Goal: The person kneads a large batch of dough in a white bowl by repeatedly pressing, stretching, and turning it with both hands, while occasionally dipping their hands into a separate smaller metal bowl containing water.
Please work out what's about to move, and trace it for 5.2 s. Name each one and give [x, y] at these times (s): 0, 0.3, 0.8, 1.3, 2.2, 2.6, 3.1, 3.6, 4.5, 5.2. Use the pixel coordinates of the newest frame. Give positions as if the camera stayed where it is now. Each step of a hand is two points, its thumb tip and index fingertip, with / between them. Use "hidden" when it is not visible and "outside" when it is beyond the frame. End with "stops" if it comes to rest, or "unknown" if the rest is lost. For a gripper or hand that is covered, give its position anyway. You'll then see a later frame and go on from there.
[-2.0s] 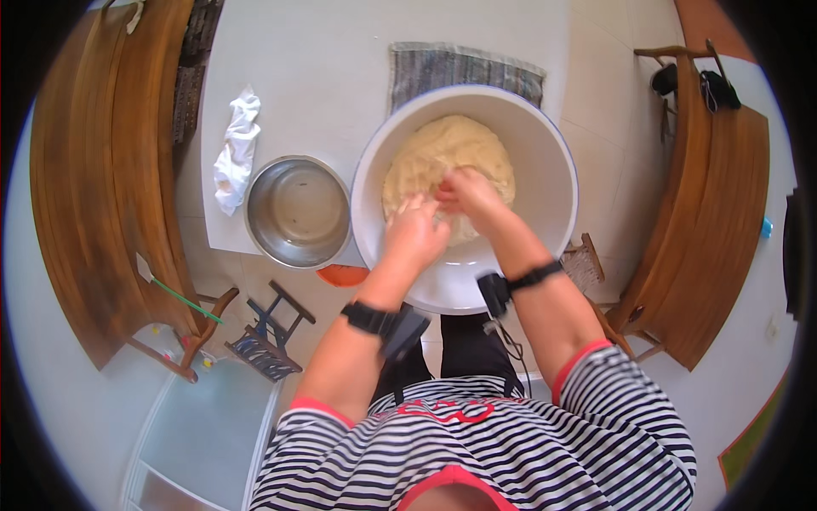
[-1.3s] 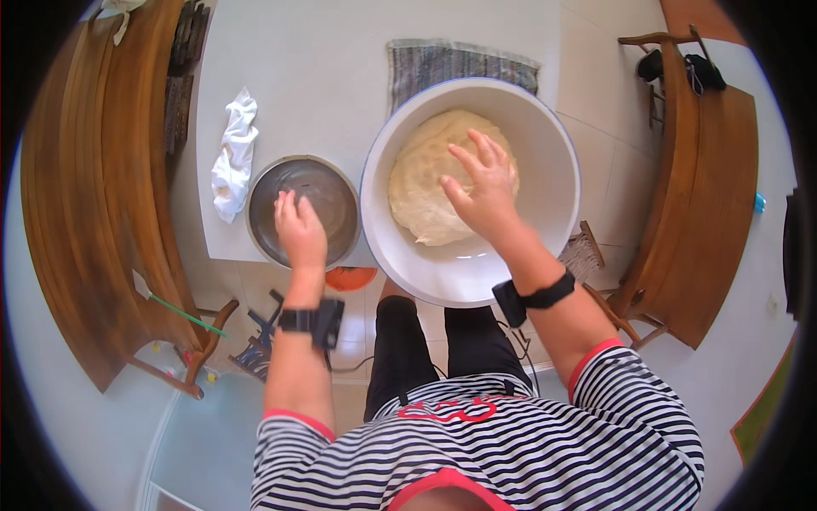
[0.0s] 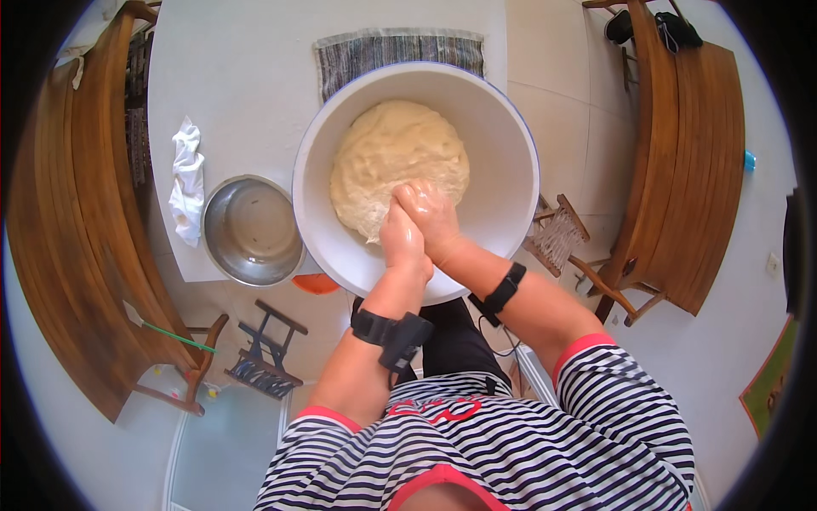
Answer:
large lump of dough: [400, 166] [400, 166] [400, 166] [400, 166] [405, 171] [410, 168] [391, 190] [386, 193] [395, 200] [393, 199]
left hand: [393, 196]/[416, 196] [433, 183]/[433, 182] [420, 222]/[415, 205] [361, 238]/[376, 225] [372, 143]/[348, 123] [390, 99]/[390, 115] [382, 228]/[385, 210] [388, 238]/[359, 205] [364, 195]/[362, 197] [378, 229]/[376, 232]
right hand: [399, 210]/[403, 199] [429, 196]/[418, 183] [425, 167]/[430, 190] [387, 206]/[392, 211] [489, 173]/[466, 166] [448, 109]/[417, 112] [382, 230]/[391, 222] [385, 219]/[380, 197] [401, 222]/[406, 219] [396, 245]/[403, 239]

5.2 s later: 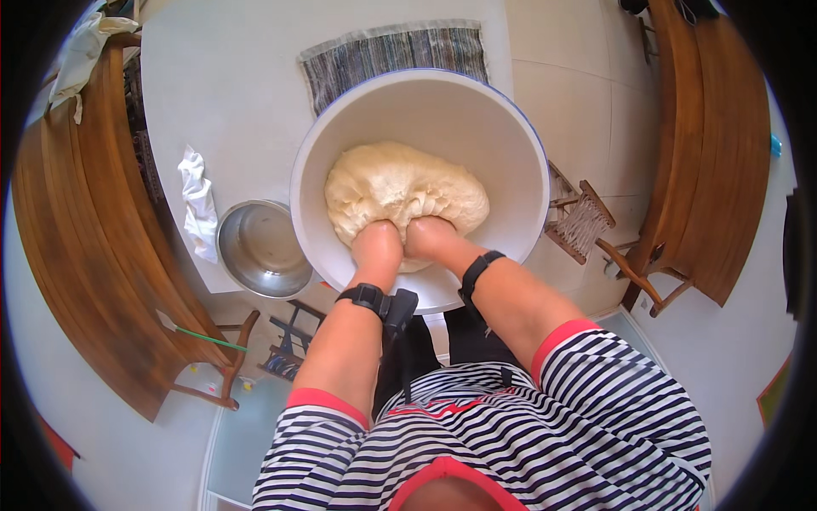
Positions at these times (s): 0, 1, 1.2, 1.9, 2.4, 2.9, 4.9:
large lump of dough: [405, 199] [398, 199] [400, 200] [397, 194] [400, 191] [404, 187] [424, 205]
left hand: [390, 233]/[389, 235] [391, 211]/[389, 210] [370, 223]/[368, 223] [369, 194]/[368, 195] [385, 206]/[380, 207] [400, 224]/[403, 226] [391, 241]/[391, 238]
right hand: [409, 248]/[417, 240] [418, 213]/[428, 214] [416, 193]/[425, 198] [400, 190]/[407, 190] [403, 200]/[412, 196] [421, 238]/[425, 230] [432, 258]/[436, 251]

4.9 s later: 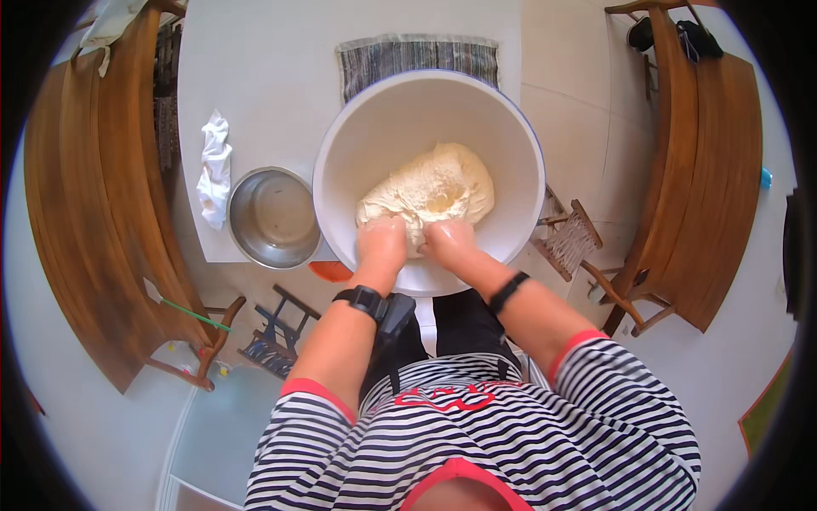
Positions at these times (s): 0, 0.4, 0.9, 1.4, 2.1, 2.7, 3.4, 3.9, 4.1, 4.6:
left hand: [393, 228]/[394, 226] [394, 224]/[392, 223] [416, 205]/[414, 201] [396, 239]/[390, 215] [293, 221]/[284, 208] [422, 207]/[427, 213] [418, 201]/[436, 207] [449, 226]/[452, 209] [399, 207]/[396, 206] [396, 203]/[392, 203]
right hand: [430, 249]/[434, 243] [420, 243]/[425, 233] [428, 212]/[441, 211] [453, 261]/[450, 224] [418, 233]/[416, 227] [440, 217]/[416, 211] [416, 208]/[421, 210] [463, 205]/[456, 215] [437, 172]/[437, 188] [425, 182]/[425, 179]

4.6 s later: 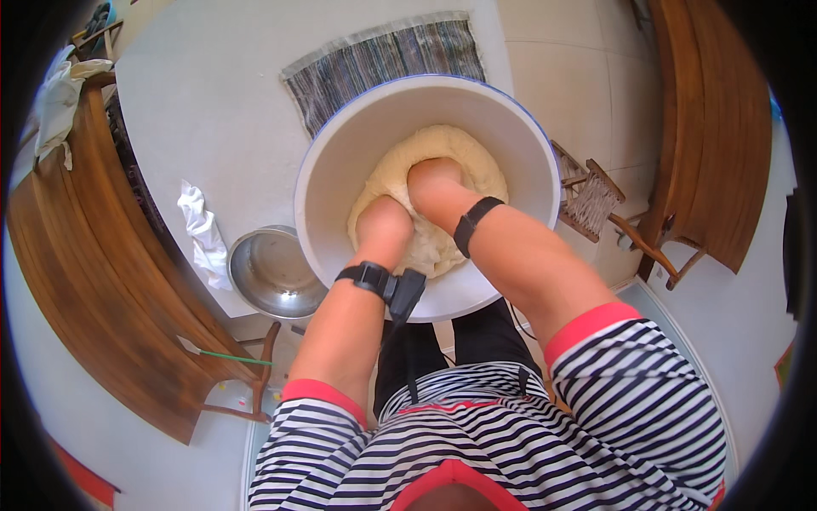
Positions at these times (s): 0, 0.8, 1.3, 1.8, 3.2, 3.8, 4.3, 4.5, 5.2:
large lump of dough: [425, 195] [418, 192] [417, 194] [425, 192] [444, 200] [408, 209] [403, 218] [403, 206] [407, 207]
left hand: [400, 216]/[396, 215] [403, 202]/[397, 200] [410, 239]/[407, 240] [391, 243]/[389, 245] [423, 125]/[428, 137] [387, 251]/[383, 213] [382, 243]/[382, 239] [387, 236]/[386, 233] [406, 240]/[406, 240]
right hand: [425, 187]/[424, 182] [436, 213]/[440, 220] [426, 230]/[430, 228] [417, 257]/[421, 260] [479, 142]/[449, 141] [418, 243]/[414, 230] [402, 223]/[405, 218] [398, 215]/[402, 209] [423, 228]/[423, 224]

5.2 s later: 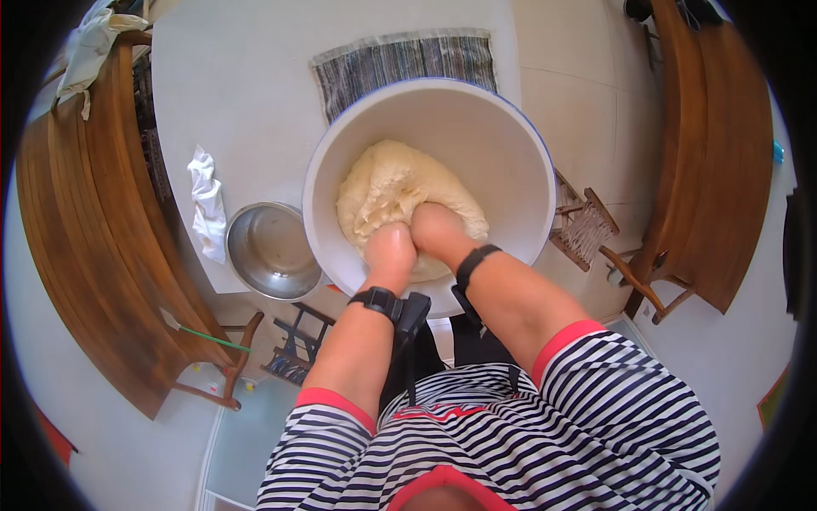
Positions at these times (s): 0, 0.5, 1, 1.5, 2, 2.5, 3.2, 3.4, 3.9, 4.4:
large lump of dough: [407, 204] [403, 205] [403, 202] [404, 195] [406, 195] [406, 203] [402, 216] [422, 225] [422, 215] [421, 207]
left hand: [402, 237]/[402, 237] [416, 252]/[414, 257] [405, 249]/[404, 252] [401, 221]/[393, 216] [384, 195]/[379, 192] [382, 240]/[368, 214] [342, 191]/[373, 176] [436, 274]/[420, 247] [414, 278]/[404, 232] [401, 241]/[402, 246]
right hand: [419, 227]/[420, 224] [431, 251]/[433, 252] [424, 247]/[429, 250] [438, 230]/[444, 238] [395, 245]/[400, 245] [438, 238]/[436, 217] [381, 186]/[379, 178] [452, 263]/[446, 250] [443, 254]/[439, 251] [416, 243]/[419, 240]

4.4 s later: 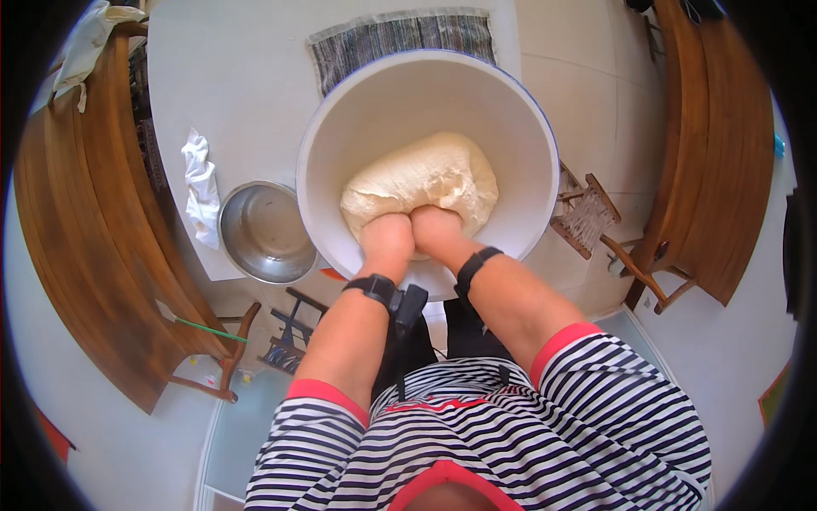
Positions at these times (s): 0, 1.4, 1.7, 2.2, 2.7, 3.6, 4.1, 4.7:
left hand: [400, 225]/[401, 230] [406, 209]/[404, 211] [412, 237]/[415, 231] [294, 203]/[258, 204] [355, 256]/[355, 245] [427, 199]/[447, 205] [448, 199]/[454, 192] [381, 199]/[381, 193]
right hand: [415, 228]/[418, 224] [414, 203]/[416, 198] [423, 234]/[415, 217] [424, 259]/[421, 240] [426, 198]/[414, 209] [418, 218]/[421, 219] [448, 211]/[434, 201] [431, 174]/[433, 178]

